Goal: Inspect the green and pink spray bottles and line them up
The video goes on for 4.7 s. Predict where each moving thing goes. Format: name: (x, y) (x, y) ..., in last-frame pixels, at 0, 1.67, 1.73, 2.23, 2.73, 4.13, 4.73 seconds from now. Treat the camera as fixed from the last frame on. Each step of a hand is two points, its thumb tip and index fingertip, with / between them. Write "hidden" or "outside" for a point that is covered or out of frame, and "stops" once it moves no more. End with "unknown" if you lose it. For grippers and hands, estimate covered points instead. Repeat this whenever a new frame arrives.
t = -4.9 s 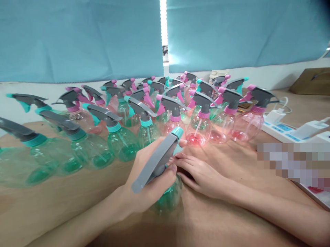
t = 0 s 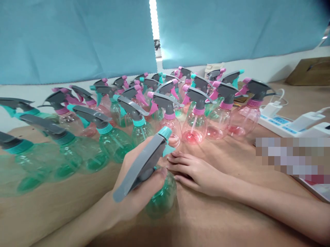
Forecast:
green spray bottle with grey trigger: (157, 183) (156, 183) (156, 183) (155, 184) hidden (155, 185) outside
left hand: (166, 163)/(174, 150) (165, 167)/(165, 165) (165, 168)/(165, 167) (165, 170)/(159, 173) unknown
right hand: (175, 178)/(167, 170) (175, 178)/(166, 171) (175, 178)/(166, 171) (175, 178)/(165, 170) (175, 178)/(166, 171) (173, 178)/(167, 173) (115, 193)/(116, 189)

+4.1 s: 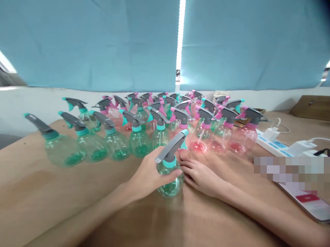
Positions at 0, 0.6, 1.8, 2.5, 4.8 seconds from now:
green spray bottle with grey trigger: (170, 172) (89, 197) (27, 161) (30, 154) (30, 154)
green spray bottle with grey trigger: (62, 145) (62, 145) (62, 145) (61, 156) (142, 170)
left hand: (179, 169)/(177, 155) (92, 197)/(98, 180) (25, 149)/(27, 150) (2, 163)/outside (148, 161)/(158, 146)
right hand: (181, 174)/(176, 171) (137, 174)/(137, 174) (44, 163)/(62, 138) (37, 166)/(58, 148) (161, 183)/(157, 173)

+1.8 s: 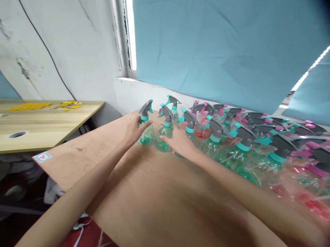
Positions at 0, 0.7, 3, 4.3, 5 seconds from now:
green spray bottle with grey trigger: (166, 133) (164, 134) (272, 193) stops
left hand: (152, 120)/(147, 121) (146, 126)/(139, 120) (296, 189)/(308, 177) (298, 190)/(311, 178) (298, 187)/(304, 175)
right hand: (162, 136)/(170, 121) (157, 136)/(166, 127) (271, 217)/(254, 198) (279, 216)/(259, 198) (277, 214)/(258, 198)

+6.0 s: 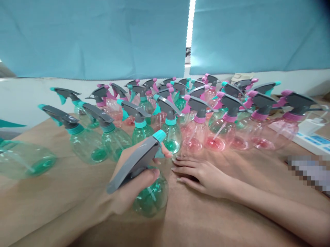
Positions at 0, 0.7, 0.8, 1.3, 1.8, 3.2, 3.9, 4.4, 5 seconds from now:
green spray bottle with grey trigger: (148, 183) (150, 185) (152, 186) (153, 188) (152, 189) (151, 187) (150, 190) (152, 186) (152, 186)
left hand: (155, 168)/(163, 154) (160, 161)/(166, 158) (163, 165)/(169, 151) (162, 176)/(171, 145) (161, 178)/(171, 144) (161, 178)/(170, 147) (161, 177)/(164, 163) (164, 174)/(170, 143) (164, 174)/(168, 141)

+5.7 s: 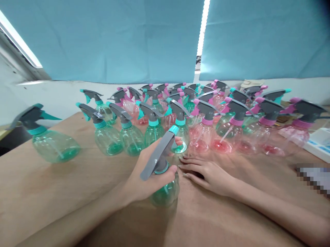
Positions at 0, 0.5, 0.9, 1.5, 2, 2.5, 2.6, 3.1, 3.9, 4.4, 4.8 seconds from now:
left hand: (175, 165)/(182, 140) (171, 167)/(183, 148) (170, 169)/(179, 153) (171, 168)/(181, 142) (172, 168)/(180, 142) (172, 167)/(180, 142) (172, 167)/(180, 143) (172, 168)/(180, 144) (169, 169)/(176, 156) (177, 166)/(177, 144) (179, 169)/(174, 140)

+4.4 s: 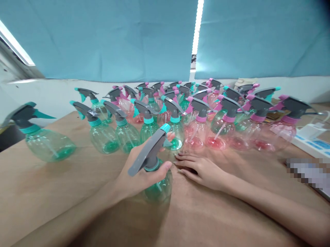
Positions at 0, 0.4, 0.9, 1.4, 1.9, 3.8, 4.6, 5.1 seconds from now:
green spray bottle with grey trigger: (155, 171) (155, 172) (155, 174) (140, 185) (58, 174) (74, 143) (74, 137) (74, 137)
green spray bottle with grey trigger: (102, 133) (102, 133) (102, 133) (102, 133) (102, 133) (101, 140) (104, 185) (151, 190)
left hand: (170, 161)/(171, 140) (172, 164)/(168, 137) (166, 177)/(166, 154) (151, 191)/(151, 162) (65, 174)/(65, 160) (80, 140)/(65, 127) (82, 192)/(84, 146) (161, 179)/(157, 155)
right hand: (182, 172)/(173, 166) (182, 172)/(173, 166) (181, 172)/(173, 166) (181, 172)/(174, 166) (159, 168)/(157, 167) (87, 143)/(101, 129) (65, 210)/(106, 169) (118, 237)/(154, 180)

